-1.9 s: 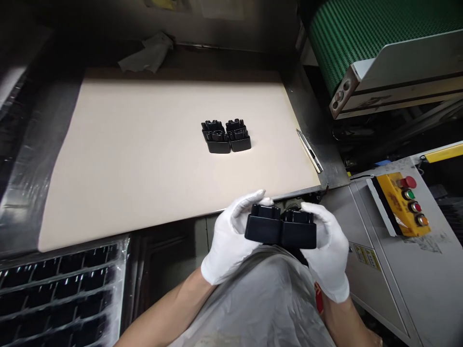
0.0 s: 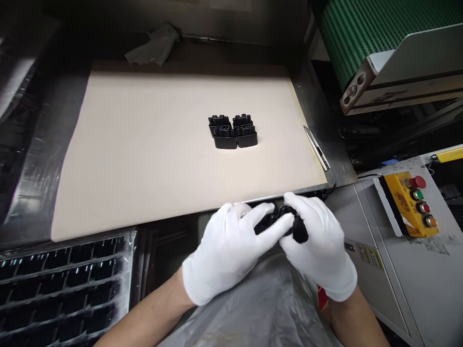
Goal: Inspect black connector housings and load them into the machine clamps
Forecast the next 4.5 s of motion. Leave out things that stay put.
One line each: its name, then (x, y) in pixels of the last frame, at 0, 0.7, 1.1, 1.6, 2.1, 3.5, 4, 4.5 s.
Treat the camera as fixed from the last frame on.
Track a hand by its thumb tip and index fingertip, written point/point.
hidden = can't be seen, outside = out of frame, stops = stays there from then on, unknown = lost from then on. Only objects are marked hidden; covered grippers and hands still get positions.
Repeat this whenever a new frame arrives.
black connector housing: (266, 221) (255, 230) (248, 231) (232, 214) (229, 230) (235, 248) (246, 244) (245, 238)
black connector housing: (295, 224) (285, 231) (277, 231) (293, 207) (262, 221) (274, 250) (282, 251) (281, 241)
left hand: (260, 222)/(286, 216) (246, 229)/(250, 185) (242, 229)/(241, 184) (237, 228)/(248, 199) (234, 224)/(247, 227) (254, 267)/(263, 235) (265, 267)/(273, 234) (267, 256)/(272, 228)
right hand: (293, 223)/(285, 197) (292, 231)/(276, 203) (286, 233)/(267, 202) (286, 211)/(281, 198) (266, 205)/(257, 225) (262, 255)/(264, 235) (264, 259)/(273, 236) (278, 256)/(271, 230)

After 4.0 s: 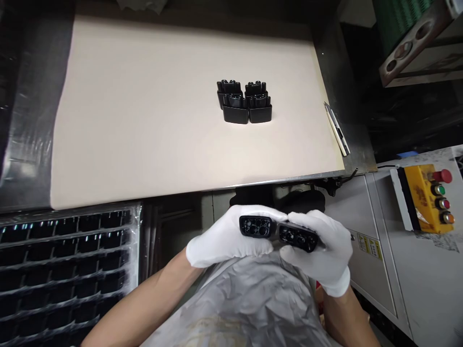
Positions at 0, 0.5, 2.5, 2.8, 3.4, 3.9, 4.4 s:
black connector housing: (257, 227) (257, 220) (205, 199) (203, 177) (171, 126) (224, 67) (234, 77)
black connector housing: (298, 237) (296, 226) hidden (293, 180) (300, 146) (259, 69) (254, 70)
left hand: (277, 251)/(286, 219) (280, 240)/(286, 212) (205, 174)/(236, 180) (203, 153)/(226, 153) (169, 110)/(185, 97) (231, 68)/(234, 50) (232, 50)/(240, 61)
right hand: (278, 244)/(289, 221) (294, 241)/(284, 214) unknown

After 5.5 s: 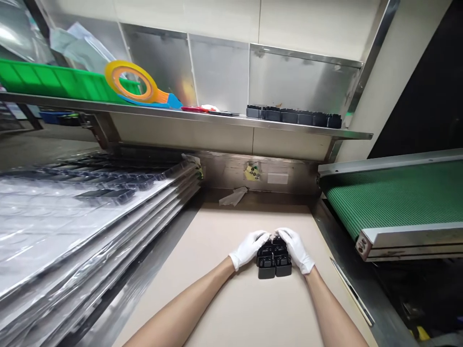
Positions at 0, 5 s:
right hand: (278, 230)/(275, 233) outside

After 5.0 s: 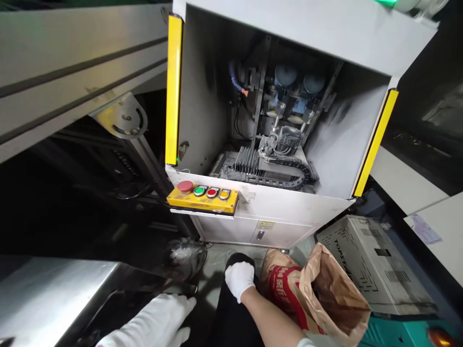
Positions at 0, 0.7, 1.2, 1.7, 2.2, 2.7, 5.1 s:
black connector housing: hidden (275, 83) (275, 83) (275, 83) (266, 81) (262, 81) hidden
black connector housing: hidden (310, 93) (310, 93) (310, 93) (294, 94) (291, 93) (166, 260)
right hand: (231, 269)/(234, 273) (233, 267)/(234, 271) (234, 269)/(234, 275) (284, 226)/(279, 227) (281, 101)/(280, 106) (280, 103)/(282, 104) (124, 320)/(141, 299)

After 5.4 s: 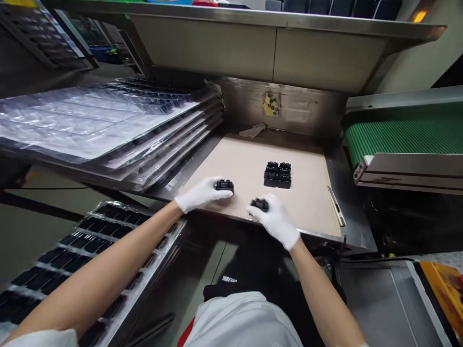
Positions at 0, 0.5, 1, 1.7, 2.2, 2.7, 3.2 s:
black connector housing: (271, 180) (271, 180) (270, 184) (272, 209) outside hidden hidden
black connector housing: (284, 181) (284, 181) (290, 202) (339, 256) outside hidden hidden
black connector housing: (224, 187) (217, 179) (216, 181) (216, 181) hidden hidden hidden
black connector housing: (260, 205) (239, 187) (239, 187) (239, 187) hidden hidden hidden
left hand: (237, 195)/(230, 194) (227, 178)/(230, 168) (272, 190)/(275, 182) (286, 210)/(285, 207) outside unknown
right hand: (249, 208)/(257, 211) (251, 182)/(250, 172) (285, 203)/(284, 194) (348, 254)/(345, 241) unknown

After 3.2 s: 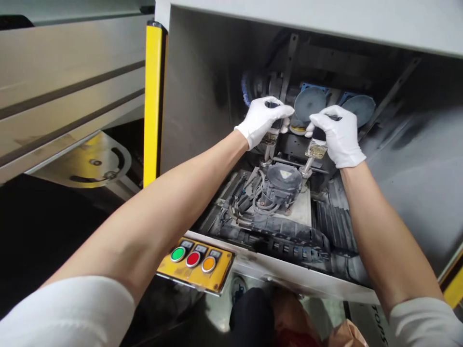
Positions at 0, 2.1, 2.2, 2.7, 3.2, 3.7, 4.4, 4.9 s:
black connector housing: (323, 128) hidden (326, 126) (324, 126) (339, 170) outside hidden hidden
left hand: (293, 111)/(285, 113) (288, 101)/(285, 112) (289, 101)/(284, 109) (287, 100)/(285, 110) (284, 115)/(273, 100) unknown

